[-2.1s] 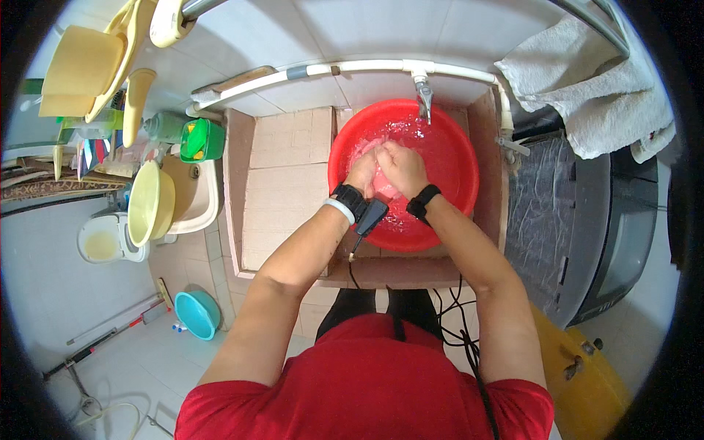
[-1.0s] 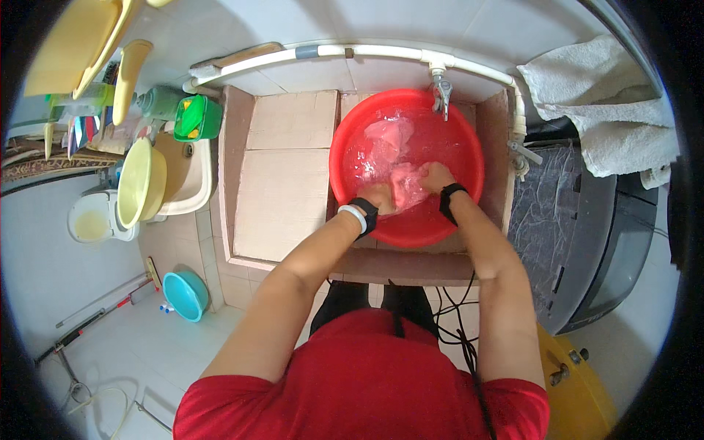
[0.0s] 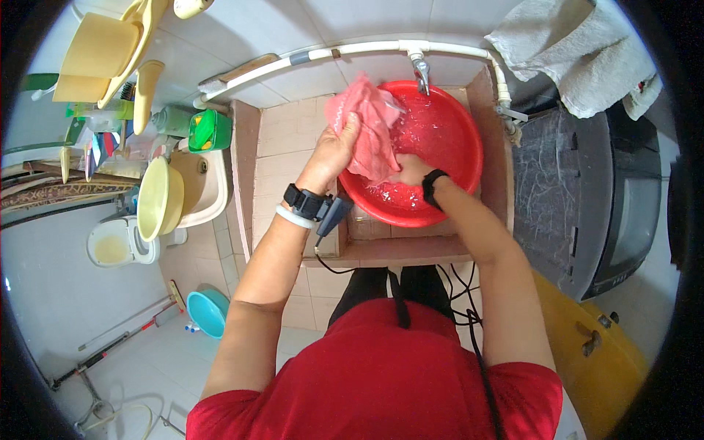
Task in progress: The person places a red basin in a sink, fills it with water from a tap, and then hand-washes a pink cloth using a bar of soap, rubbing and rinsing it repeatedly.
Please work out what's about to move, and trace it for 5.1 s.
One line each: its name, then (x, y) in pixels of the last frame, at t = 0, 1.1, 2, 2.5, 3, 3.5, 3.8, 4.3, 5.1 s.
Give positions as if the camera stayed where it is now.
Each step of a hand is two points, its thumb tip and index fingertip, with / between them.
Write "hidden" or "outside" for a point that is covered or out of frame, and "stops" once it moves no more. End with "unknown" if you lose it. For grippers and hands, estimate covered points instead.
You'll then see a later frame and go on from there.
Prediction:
pink cloth: (368, 126) (384, 159) (396, 171) (383, 161) (396, 157) (408, 173) (413, 186) (391, 147) (385, 164)
left hand: (356, 110)/(366, 112) (380, 136)/(388, 153) (382, 174)/(381, 176) (373, 142)/(388, 150) (390, 150)/(387, 145) (399, 193)/(400, 170) (406, 164)/(403, 172) (388, 134)/(395, 136) (372, 141)/(383, 151)
right hand: (386, 178)/(389, 165) (381, 152)/(377, 142) (417, 147)/(439, 131) (376, 154)/(372, 145) (405, 135)/(412, 133) (418, 166)/(426, 142) (406, 156)/(420, 151) (389, 133)/(388, 140) (371, 160)/(368, 158)

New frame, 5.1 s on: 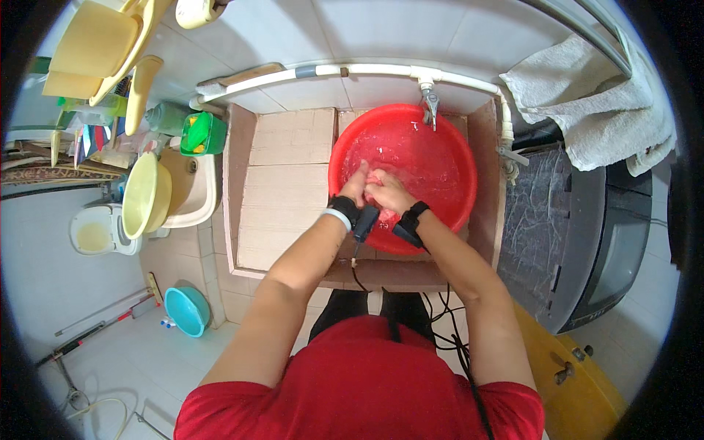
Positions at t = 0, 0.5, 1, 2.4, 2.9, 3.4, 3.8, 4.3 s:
pink cloth: (377, 187) (383, 179) (387, 181) (377, 167) (376, 180) (400, 159) (401, 189) (395, 179)
left hand: (366, 161)/(376, 172) (382, 170)/(384, 169) (383, 207)/(380, 192) (355, 186)/(346, 159) (339, 177)/(339, 159) (338, 152)/(341, 125) (350, 189)/(357, 183) (372, 167)/(362, 147)
right hand: (365, 183)/(362, 180) (395, 152)/(398, 157) (404, 192)/(406, 166) (377, 185)/(383, 175) (418, 169)/(424, 170) (469, 155)/(472, 156) (452, 194)/(453, 188) (423, 182)/(440, 162)

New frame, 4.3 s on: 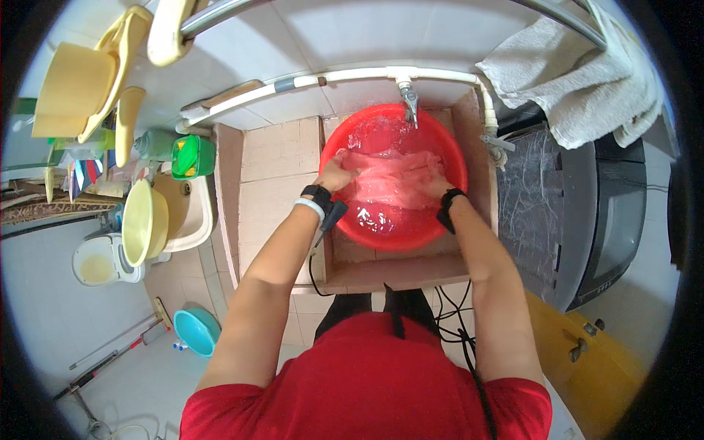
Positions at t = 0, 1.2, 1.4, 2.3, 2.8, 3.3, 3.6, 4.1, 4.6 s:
pink cloth: (391, 179) (374, 179) (386, 184) (367, 166) (369, 173) (389, 188) (391, 195) (366, 189) (363, 168)
left hand: (367, 169)/(356, 151) (370, 166)/(366, 161) (377, 184)/(369, 171) (357, 135)/(367, 143) (367, 151)/(369, 147) (382, 193)/(360, 180) (387, 205)/(373, 181) (355, 165)/(371, 180) (358, 148)/(366, 143)
right hand: (418, 180)/(433, 158) (375, 156)/(383, 161) (392, 163)/(401, 161) (362, 173)/(361, 150) (376, 152)/(378, 160) (398, 176)/(412, 164) (394, 195)/(409, 168) (362, 180)/(362, 163) (363, 148)/(361, 144)

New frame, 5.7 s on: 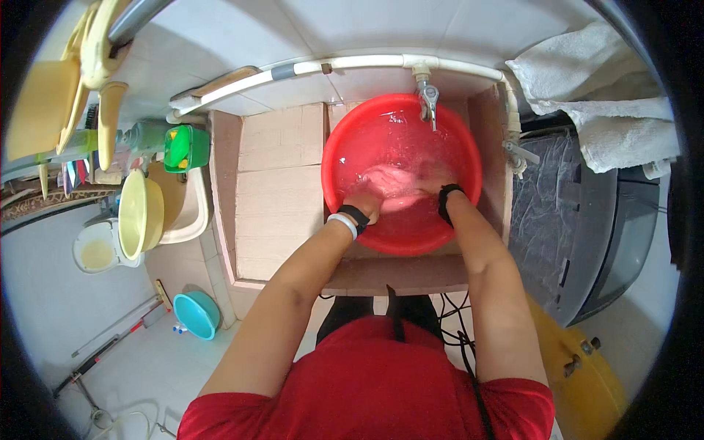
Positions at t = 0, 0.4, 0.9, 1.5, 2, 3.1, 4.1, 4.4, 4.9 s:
pink cloth: (394, 187) (397, 184) (432, 170) (389, 208) (358, 185) (363, 186) (376, 203) (360, 222) (350, 216)
left hand: (373, 207)/(376, 197) (382, 216)/(375, 169) (390, 176)/(390, 147) (380, 253)/(397, 214) (311, 144)/(331, 146) (342, 142)/(361, 143) (347, 137)/(382, 144) (365, 139)/(378, 148) (375, 161)/(370, 163)
right hand: (412, 185)/(428, 159) (414, 174)/(421, 179) (485, 156)/(478, 160) (412, 150)/(390, 157) (378, 173)/(360, 166) (392, 178)/(385, 161) (377, 209)/(376, 186) (358, 239)/(341, 226) (363, 248)/(352, 253)

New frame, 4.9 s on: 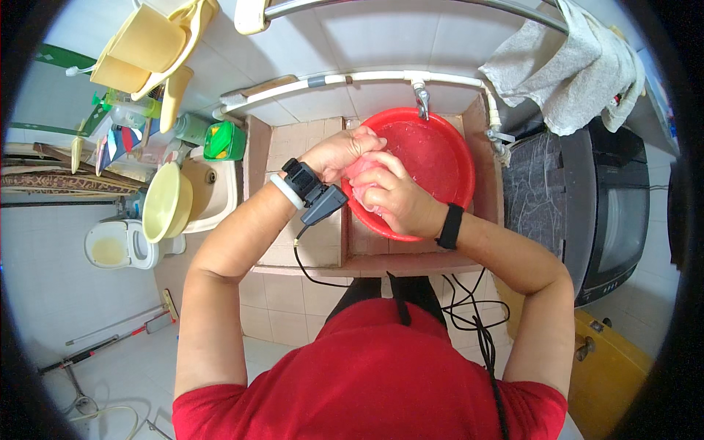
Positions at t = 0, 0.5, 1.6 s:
pink cloth: (366, 176) (386, 166) (385, 164)
left hand: (383, 136)/(380, 141) (381, 127)/(369, 129) (392, 129)/(382, 120)
right hand: (376, 201)/(368, 199) (397, 145)/(395, 135) (385, 191)/(384, 184)

